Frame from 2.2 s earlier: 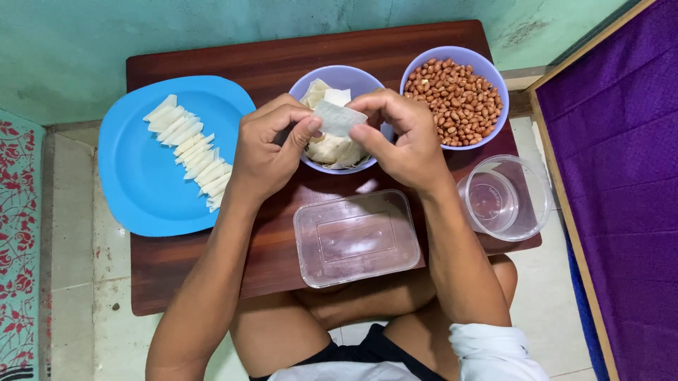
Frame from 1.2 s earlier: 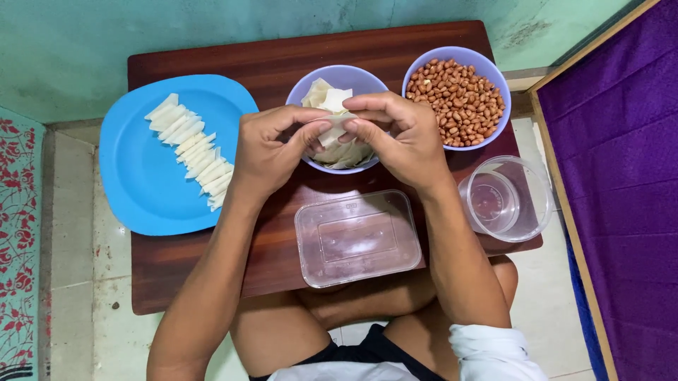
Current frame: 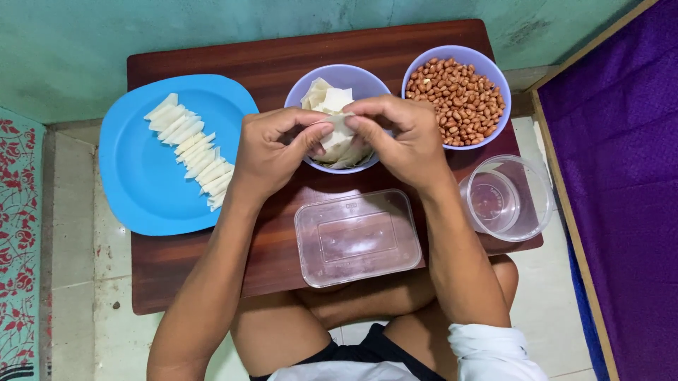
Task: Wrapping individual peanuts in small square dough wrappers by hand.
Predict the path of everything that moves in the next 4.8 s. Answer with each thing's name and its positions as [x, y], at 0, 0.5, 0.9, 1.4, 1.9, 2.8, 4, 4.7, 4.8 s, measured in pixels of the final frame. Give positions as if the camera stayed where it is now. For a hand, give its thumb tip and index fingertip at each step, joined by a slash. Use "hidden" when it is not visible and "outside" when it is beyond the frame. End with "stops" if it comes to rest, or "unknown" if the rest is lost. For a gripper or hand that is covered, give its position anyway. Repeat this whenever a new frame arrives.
small square dough wrapper: [338, 124] [324, 129] [337, 123] [327, 122] [329, 120] [329, 126] [334, 141] [335, 124] [335, 124]
left hand: [329, 126]/[331, 121] [337, 135]/[334, 115] [334, 129]/[332, 124] [335, 131]/[337, 116] [317, 114]/[331, 107] [310, 113]/[318, 107] [314, 117]/[329, 98] [330, 127]/[334, 125] [330, 127]/[333, 125]
right hand: [348, 119]/[345, 112] [338, 126]/[336, 124] [351, 116]/[346, 111] [340, 121]/[336, 120] [345, 119]/[338, 111] [350, 120]/[341, 113] [364, 136]/[357, 141] [346, 121]/[340, 116] [346, 121]/[342, 116]

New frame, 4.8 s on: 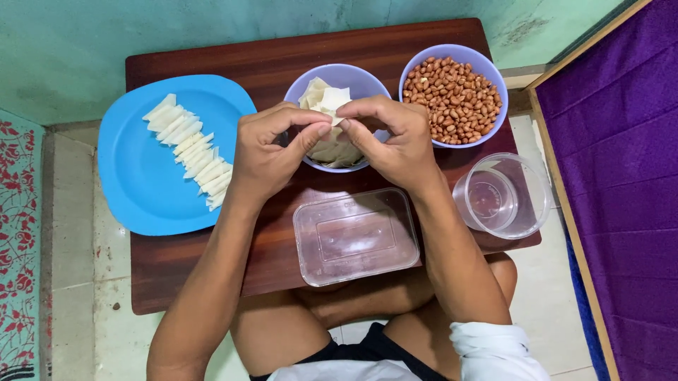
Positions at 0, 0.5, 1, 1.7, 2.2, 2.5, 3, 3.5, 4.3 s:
small square dough wrapper: [334, 123] [323, 122] [329, 136] [337, 135] [350, 120] [360, 190] [349, 229] [353, 243] [354, 236]
left hand: [329, 125]/[331, 124] [330, 129]/[324, 111] [317, 110]/[324, 120] [332, 128]/[323, 137] [321, 123]/[314, 137] [329, 184]/[328, 189] [343, 237]/[347, 229] [351, 251]/[355, 240] [349, 247]/[352, 241]
right hand: [345, 119]/[340, 114] [341, 123]/[339, 121] [340, 120]/[332, 118] [345, 114]/[342, 111] [361, 109]/[362, 89] [372, 184]/[373, 175] [356, 230]/[354, 227] [363, 251]/[365, 249] [366, 244]/[363, 244]

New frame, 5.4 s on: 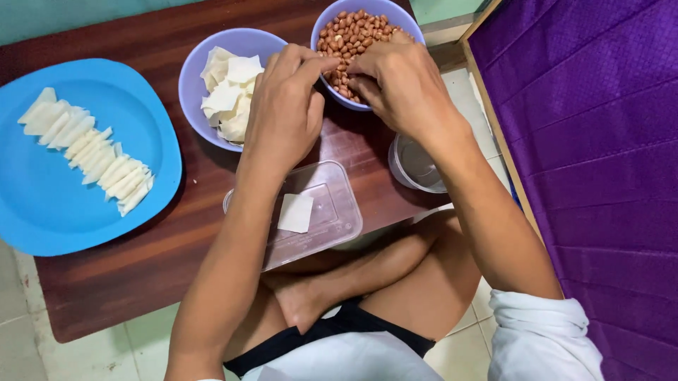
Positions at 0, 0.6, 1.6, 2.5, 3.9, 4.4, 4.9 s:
left hand: [308, 97]/[334, 63] [312, 95]/[330, 69] [308, 101]/[320, 78] [282, 232]/[281, 229] [282, 231]/[283, 224] [282, 227]/[283, 218] [284, 226]/[284, 217]
right hand: [360, 82]/[357, 74] [361, 87]/[354, 69] [349, 153]/[343, 143] [296, 235]/[287, 220] [291, 229]/[288, 223] [290, 223]/[286, 218] [292, 221]/[288, 216]

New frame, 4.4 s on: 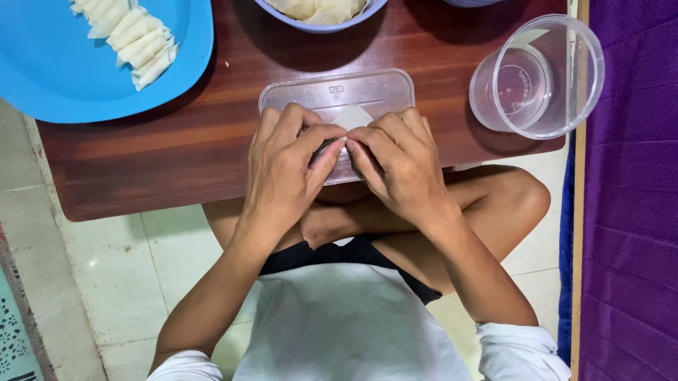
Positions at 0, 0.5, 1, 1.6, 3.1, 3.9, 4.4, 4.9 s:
left hand: [339, 143]/[342, 132] [342, 143]/[345, 131] [344, 140]/[344, 138] [343, 138]/[342, 138] [343, 138]/[343, 134] [343, 132]/[343, 128] [343, 126]/[342, 120] [352, 133]/[342, 99]
right hand: [350, 141]/[348, 134] [354, 139]/[352, 132] [353, 138]/[349, 134] [355, 137]/[350, 134] [357, 131]/[358, 130] [358, 130]/[355, 128] [360, 119]/[356, 120] [358, 128]/[356, 122]

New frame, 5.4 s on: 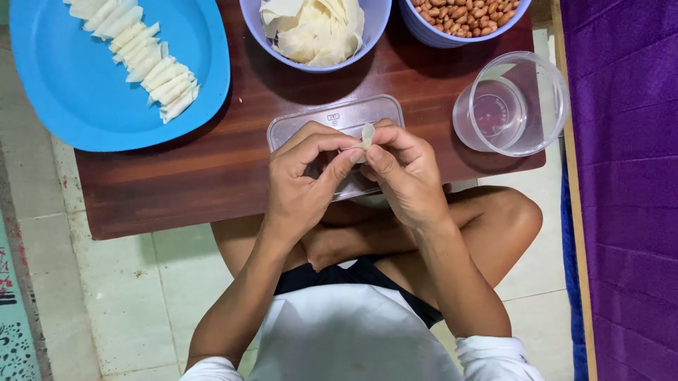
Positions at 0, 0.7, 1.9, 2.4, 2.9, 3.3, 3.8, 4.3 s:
small square dough wrapper: [366, 141] [359, 146] [355, 151] [358, 155] [356, 147] [397, 130] [453, 138] [452, 147]
left hand: [361, 152]/[361, 145] [363, 152]/[359, 139] [366, 171]/[353, 146] [359, 160]/[363, 150] [362, 156]/[355, 151] [395, 137]/[393, 137] [450, 144]/[448, 147] [454, 156]/[451, 158]
right hand: [369, 147]/[361, 146] [366, 148]/[353, 154] [360, 154]/[348, 164] [359, 153]/[357, 162] [365, 148]/[361, 146] [468, 138]/[478, 118] [485, 161]/[489, 146] [463, 170]/[461, 151]

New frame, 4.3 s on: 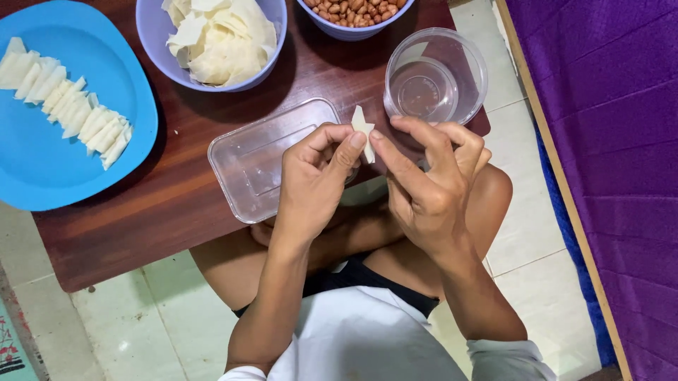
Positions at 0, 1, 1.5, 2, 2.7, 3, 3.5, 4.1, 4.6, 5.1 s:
small square dough wrapper: [362, 132] [327, 161] [290, 160] [295, 149] [276, 154] [269, 156] [255, 161] [256, 163] [258, 167] [290, 152]
left hand: [362, 140]/[367, 143] [344, 174]/[323, 153] [287, 156]/[287, 146] [295, 163]/[294, 152] [270, 164]/[263, 154] [264, 165]/[255, 155] [262, 165]/[257, 153] [269, 168]/[255, 147] [249, 156]/[247, 152] [285, 164]/[287, 155]
right hand: [380, 152]/[368, 135] [340, 171]/[325, 165] [295, 165]/[288, 164] [298, 154]/[289, 152] [285, 163]/[279, 159] [274, 167]/[272, 161] [266, 173]/[264, 168] [270, 171]/[268, 166] [264, 172]/[260, 168] [293, 154]/[283, 152]

